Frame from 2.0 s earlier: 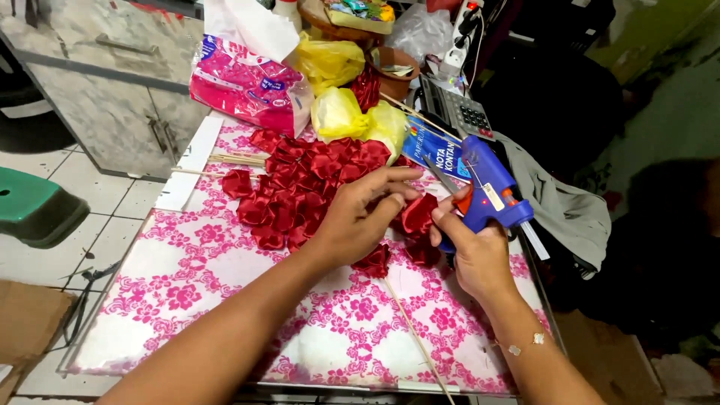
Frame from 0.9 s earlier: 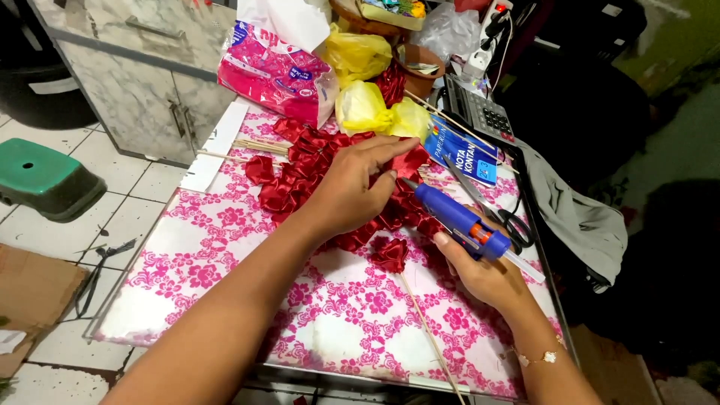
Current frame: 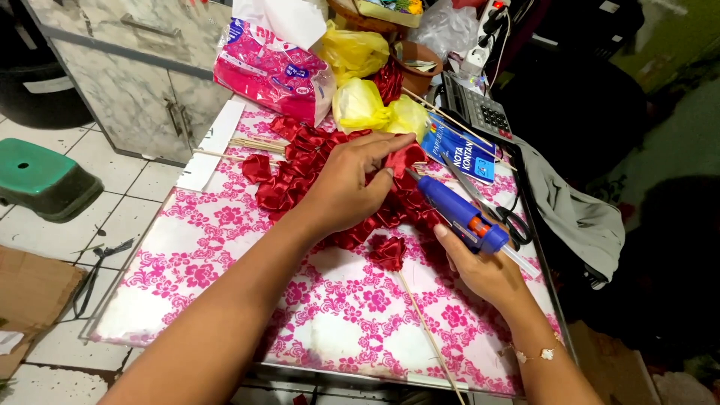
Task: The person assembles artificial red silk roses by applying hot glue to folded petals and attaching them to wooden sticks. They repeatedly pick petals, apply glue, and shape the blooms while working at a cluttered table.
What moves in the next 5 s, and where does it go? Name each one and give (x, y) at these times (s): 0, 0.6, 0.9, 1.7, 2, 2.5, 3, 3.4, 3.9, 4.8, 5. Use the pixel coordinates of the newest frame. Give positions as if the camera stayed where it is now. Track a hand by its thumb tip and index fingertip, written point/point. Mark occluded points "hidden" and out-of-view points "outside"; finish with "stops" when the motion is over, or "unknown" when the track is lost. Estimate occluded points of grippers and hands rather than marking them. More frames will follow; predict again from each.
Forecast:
blue hot glue gun: (457, 213) (469, 206) (469, 207) (463, 213) (446, 218) (478, 223) (470, 226) (488, 252) stops
red silk rose on wooden stick: (387, 253) (387, 253) (387, 253) (387, 253) (387, 253) (387, 253) (387, 253) (387, 253) (387, 253) (430, 237) (427, 240)
folded red silk petal: (406, 161) (407, 168) (407, 169) (408, 166) (410, 164) (400, 145) (416, 164) (450, 223) (480, 211) (522, 252) (465, 282)
left hand: (386, 168)/(417, 133) (385, 175)/(421, 145) (388, 179)/(420, 147) (385, 171)/(421, 138) (386, 170)/(423, 138) (374, 167)/(399, 117) (392, 183)/(418, 119) (424, 234)/(455, 162) (372, 213)/(370, 216) (414, 273)/(415, 264) (414, 283)/(415, 287)
right hand: (435, 231)/(451, 272) (444, 228)/(459, 275) (446, 226)/(462, 274) (435, 235)/(451, 257) (436, 231)/(459, 234) (484, 253)/(490, 227) (460, 207)/(461, 198) (465, 199)/(440, 192) (482, 207)/(481, 203) (545, 238)/(539, 231) (490, 271)/(481, 255)

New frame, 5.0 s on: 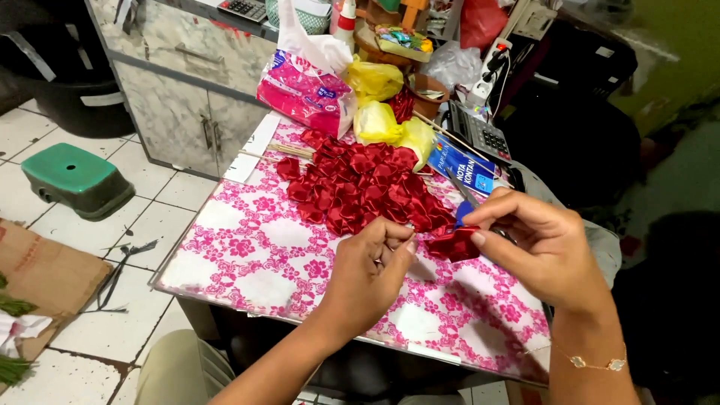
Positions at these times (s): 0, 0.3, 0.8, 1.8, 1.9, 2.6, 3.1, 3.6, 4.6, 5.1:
red silk rose on wooden stick: (428, 218) (439, 230) (444, 230) (454, 235) (458, 236) (473, 254) (492, 277) (486, 308) (473, 311) (467, 333)
left hand: (416, 247)/(416, 251) (425, 247)/(424, 253) (436, 241)/(421, 265) (436, 238)/(412, 270) (438, 243)/(416, 273) (454, 259)/(432, 289) (471, 306)/(461, 284) (486, 349)/(472, 307) (465, 334)/(455, 327) (467, 352)/(442, 360)
right hand: (473, 235)/(467, 223) (463, 229)/(460, 225) (465, 232)/(454, 227) (451, 249)/(484, 225) (453, 249)/(486, 225) (510, 301)/(460, 226) (469, 301)/(487, 285) (478, 333)/(492, 328) (462, 337)/(484, 322) (456, 360)/(479, 345)

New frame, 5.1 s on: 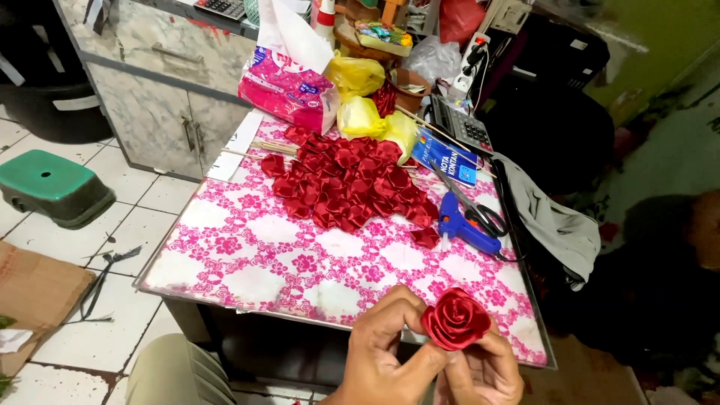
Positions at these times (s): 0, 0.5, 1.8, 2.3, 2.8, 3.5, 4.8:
blue hot glue gun: (462, 227) (462, 227) (462, 227) (462, 227) (457, 224) (478, 182) (435, 211)
red silk rose on wooden stick: (456, 320) (476, 277) (412, 229) stops
folded red silk petal: hidden hidden hidden (376, 163) (345, 154) (378, 158) (391, 164)
left hand: (455, 336)/(432, 346) (446, 311)/(442, 266) (360, 165)/(380, 158) (366, 172)/(371, 145) (352, 150)/(364, 136) (366, 163)/(384, 142) (372, 175)/(399, 150)
right hand: (446, 347)/(467, 331) (481, 307)/(497, 290) (469, 177)/(464, 161) (487, 185)/(480, 175) (462, 245)/(470, 220) (475, 204)/(469, 190) (421, 218)/(427, 222)

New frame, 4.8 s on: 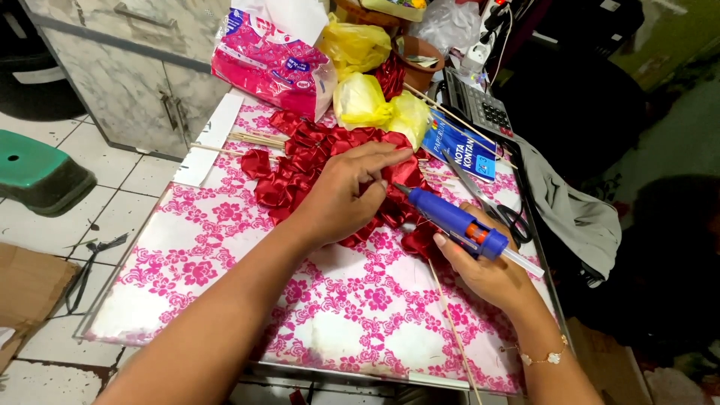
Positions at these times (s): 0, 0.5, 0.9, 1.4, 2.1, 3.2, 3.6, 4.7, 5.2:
blue hot glue gun: (453, 222) (457, 219) (467, 213) (472, 212) (458, 222) (473, 243) stops
red silk rose on wooden stick: (422, 242) (422, 242) (422, 242) (422, 242) (422, 242) (422, 242) (422, 242) (439, 225) (447, 227)
folded red silk petal: (402, 170) (400, 172) (402, 173) (402, 175) (402, 175) (413, 171) (441, 215) (492, 207) (461, 237)
left hand: (378, 183)/(413, 151) (377, 179)/(411, 147) (378, 182)/(414, 149) (380, 185)/(416, 152) (381, 184)/(417, 152) (388, 192)/(409, 130) (410, 232)/(433, 171) (413, 248)/(417, 250) (424, 243)/(426, 246)
right hand: (437, 233)/(444, 237) (444, 224)/(453, 230) (446, 225)/(455, 232) (455, 226)/(462, 235) (438, 235)/(450, 235) (474, 203)/(469, 185) (437, 211)/(431, 183) (508, 200)/(511, 182) (470, 223)/(467, 215)

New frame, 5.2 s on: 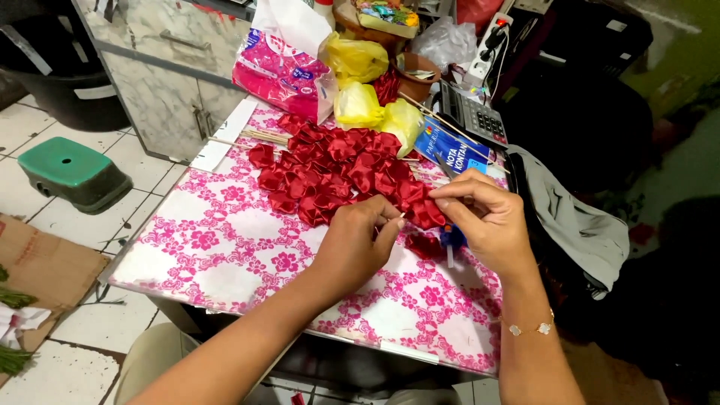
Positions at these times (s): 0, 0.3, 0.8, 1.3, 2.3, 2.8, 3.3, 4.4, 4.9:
red silk rose on wooden stick: (419, 207) (420, 207) (417, 207) (422, 202) (427, 195) (429, 188) (437, 180) (437, 175) (423, 174)
folded red silk petal: (426, 213) (427, 214) (420, 213) (430, 207) (434, 200) (437, 189) hidden hidden hidden
left hand: (398, 221)/(400, 224) (402, 224)/(402, 228) (399, 224)/(400, 229) (402, 223)/(404, 230) (408, 221)/(414, 209) (409, 213)/(418, 197) (417, 207)/(426, 185) (424, 205)/(422, 185) (412, 178)/(412, 180)
right hand: (435, 200)/(432, 192) (435, 202)/(423, 198) (427, 207)/(416, 197) (417, 212)/(416, 192) (420, 208)/(426, 183) (434, 197)/(463, 174) (443, 188)/(466, 172) (460, 187)/(446, 168) (447, 192)/(448, 181)

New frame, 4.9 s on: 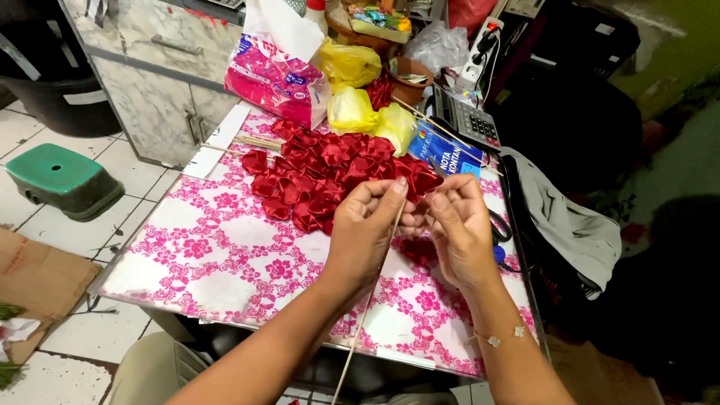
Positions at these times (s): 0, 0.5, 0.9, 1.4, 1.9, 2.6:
red silk rose on wooden stick: (416, 179) (420, 186) (423, 185) (401, 175) (408, 177) (397, 370)
left hand: (406, 183)/(405, 185) (409, 195)/(407, 197) (410, 192)/(412, 194) (396, 187)/(395, 182) (404, 197)/(402, 189) outside/(369, 398)
right hand: (440, 196)/(442, 186) (422, 202)/(422, 199) (426, 198)/(423, 198) (389, 223)/(397, 209) (392, 236)/(396, 219) (366, 375)/(413, 348)

